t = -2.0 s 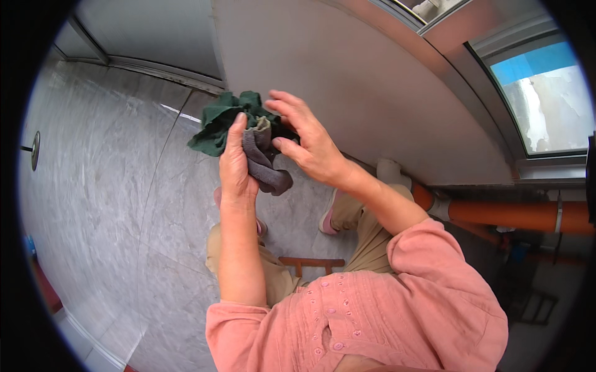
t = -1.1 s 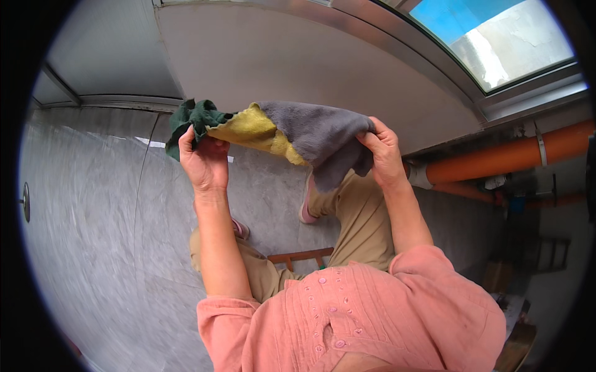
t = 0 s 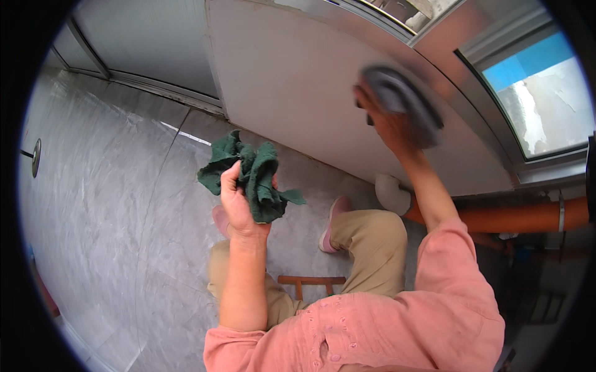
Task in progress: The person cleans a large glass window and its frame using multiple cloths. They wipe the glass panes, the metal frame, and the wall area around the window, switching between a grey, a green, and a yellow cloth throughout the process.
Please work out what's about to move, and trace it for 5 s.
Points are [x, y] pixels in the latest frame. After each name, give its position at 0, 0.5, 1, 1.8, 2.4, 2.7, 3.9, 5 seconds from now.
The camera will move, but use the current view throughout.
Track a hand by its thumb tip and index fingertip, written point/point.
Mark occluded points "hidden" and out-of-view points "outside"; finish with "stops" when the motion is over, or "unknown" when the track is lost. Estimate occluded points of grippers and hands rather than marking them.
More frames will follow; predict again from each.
dark green cloth: [248, 173] [248, 170] [242, 180] [236, 181] [232, 193] [198, 197] hidden hidden
grey and yellow two-sided cloth: [402, 102] [319, 128] [292, 60] [458, 160] [325, 164] [269, 185] hidden hidden
left hand: [235, 163]/[255, 154] [229, 163]/[248, 152] [227, 171]/[244, 160] [231, 169]/[242, 159] [252, 194]/[252, 176] [223, 192]/[226, 190] unknown
right hand: [369, 105]/[367, 84] [310, 116]/[300, 101] [299, 81]/[286, 68] [453, 164]/[451, 150] [352, 119]/[329, 100] [290, 166]/[280, 160] unknown

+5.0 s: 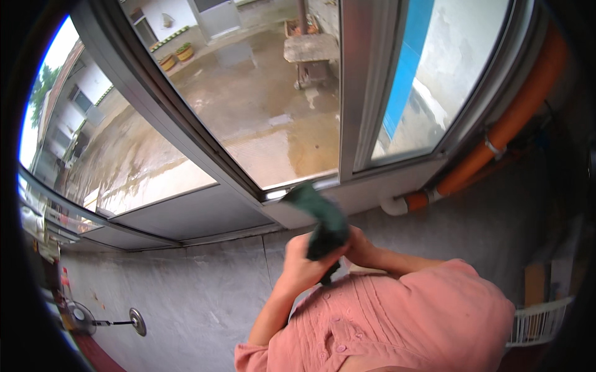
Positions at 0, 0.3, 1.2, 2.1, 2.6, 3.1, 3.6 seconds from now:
dark green cloth: [324, 226] [305, 198] [341, 106] [344, 108] [325, 116] [334, 112] [338, 112]
grey and yellow two-sided cloth: [347, 236] [365, 220] [466, 130] [441, 62] outside outside outside
left hand: [338, 245]/[331, 238] [326, 194]/[325, 190] [362, 110]/[352, 106] [362, 109]/[357, 110] [350, 115]/[344, 117] [354, 116]/[346, 117] [355, 113]/[350, 115]
right hand: [334, 241]/[330, 228] [368, 224]/[360, 206] [463, 109]/[466, 94] [431, 51]/[428, 31] outside unknown

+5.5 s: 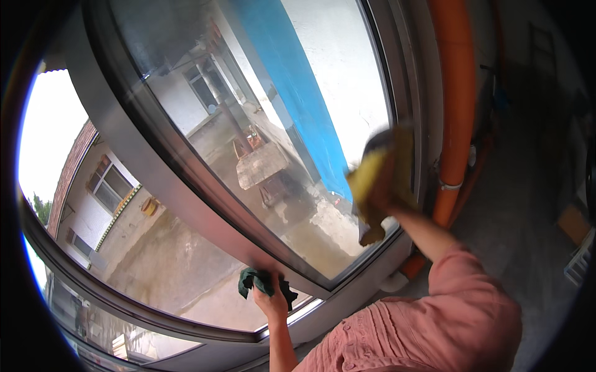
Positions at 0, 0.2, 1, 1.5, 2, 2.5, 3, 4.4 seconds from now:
dark green cloth: [261, 284] [260, 288] [260, 291] [258, 295] [257, 299] [262, 293] [263, 290] [260, 287]
grey and yellow two-sided cloth: [382, 181] [375, 181] [380, 231] [289, 188] [371, 251] [387, 154] [401, 74] [342, 79]
left hand: [276, 274]/[272, 275] [273, 276]/[269, 276] [268, 279]/[262, 278] [269, 281]/[259, 278] [263, 284]/[250, 279] [271, 280]/[263, 277] [274, 277]/[270, 276] [276, 279]/[271, 280]
right hand: [364, 168]/[376, 149] [357, 162]/[358, 152] [383, 207]/[382, 200] [273, 223]/[260, 203] [362, 245]/[372, 232] [374, 161]/[373, 152] outside [305, 75]/[305, 57]

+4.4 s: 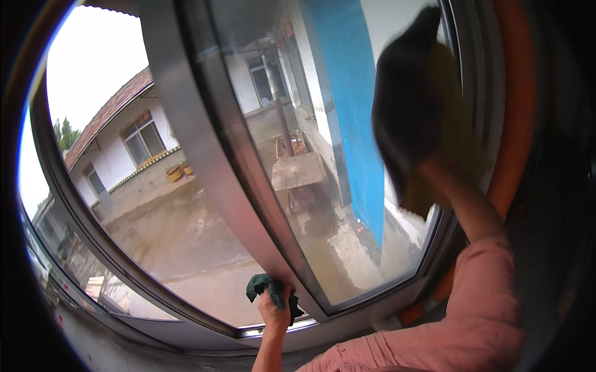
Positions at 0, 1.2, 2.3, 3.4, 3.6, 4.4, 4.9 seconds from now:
dark green cloth: [268, 291] [266, 335] [277, 368] [281, 368] outside [177, 363] [180, 355]
grey and yellow two-sided cloth: [424, 116] [298, 297] [329, 313] [304, 356] outside [195, 357] [179, 340]
left hand: [288, 289]/[282, 288] [276, 328]/[273, 322] [277, 359]/[274, 356] [293, 367]/[290, 357] outside [180, 368]/[186, 360] [179, 369]/[181, 359]
right hand: [389, 100]/[393, 82] [296, 271]/[288, 284] [307, 319]/[303, 325] [307, 364]/[294, 362] outside [190, 343]/[188, 345] [182, 333]/[177, 326]

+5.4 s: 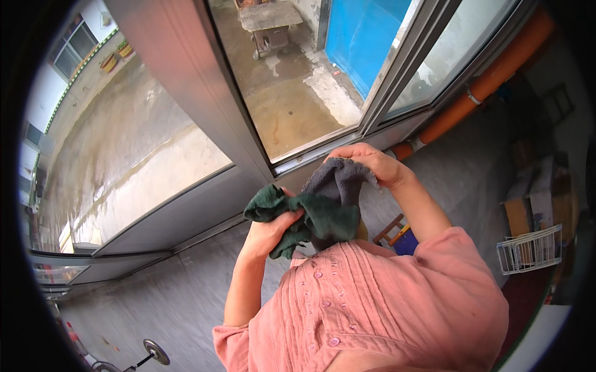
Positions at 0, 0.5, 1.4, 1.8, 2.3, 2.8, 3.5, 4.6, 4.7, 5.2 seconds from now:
dark green cloth: [300, 216] [352, 111] [369, 36] [272, 94] [222, 168] [240, 200] [305, 194] hidden outside hidden
grey and yellow two-sided cloth: [340, 191] [366, 121] [362, 65] [322, 83] [283, 150] [265, 246] [295, 239] [296, 221] [298, 224] [284, 227]
left hand: [301, 211]/[299, 201] [340, 116]/[336, 104] [342, 25]/[344, 26] [281, 80]/[268, 69] [247, 142]/[251, 127] [281, 223]/[275, 205] [302, 200]/[304, 188] [308, 183]/[316, 180] [311, 183]/[318, 179] [293, 182]/[300, 176]
right hand: [341, 168]/[324, 170] [385, 97]/[384, 88] [385, 29]/[389, 24] [337, 92]/[338, 80] [303, 207]/[293, 203] [264, 206]/[254, 189] [321, 195]/[303, 183] unknown

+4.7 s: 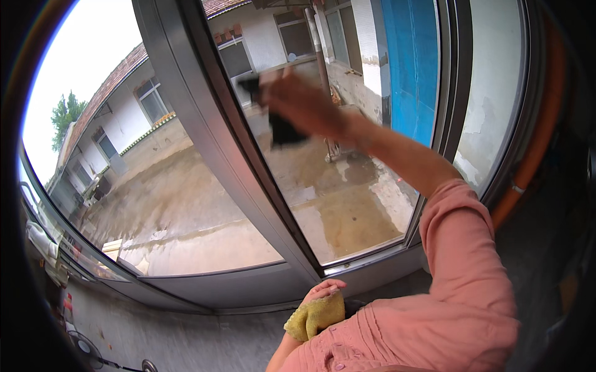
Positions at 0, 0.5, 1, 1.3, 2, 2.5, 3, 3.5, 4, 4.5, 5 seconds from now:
dark green cloth: [281, 121] outside [399, 4] [319, 220] [355, 250] [301, 277] [246, 290] [214, 309] [158, 288] [166, 281] [169, 288]
grey and yellow two-sided cloth: [315, 316] [303, 316] [302, 312] [314, 313] [303, 325] [278, 336] [262, 317] [252, 316] [193, 290] [244, 262] [232, 259]
left hand: [333, 287]/[341, 285] [319, 283]/[326, 280] [311, 281]/[319, 278] [319, 283]/[327, 281] [303, 296]/[311, 295] [279, 305]/[290, 300] [236, 289]/[248, 286] [213, 306]/[212, 299] [169, 294]/[165, 288] [171, 284]/[169, 278] [167, 286]/[170, 281]
right hand: [284, 98]/[277, 95] outside outside [325, 224]/[323, 222] [361, 242]/[364, 235] [308, 278]/[302, 266] [284, 326]/[283, 322] [269, 320]/[265, 319] [223, 278]/[225, 272] [230, 255]/[233, 237] [226, 244]/[222, 229]

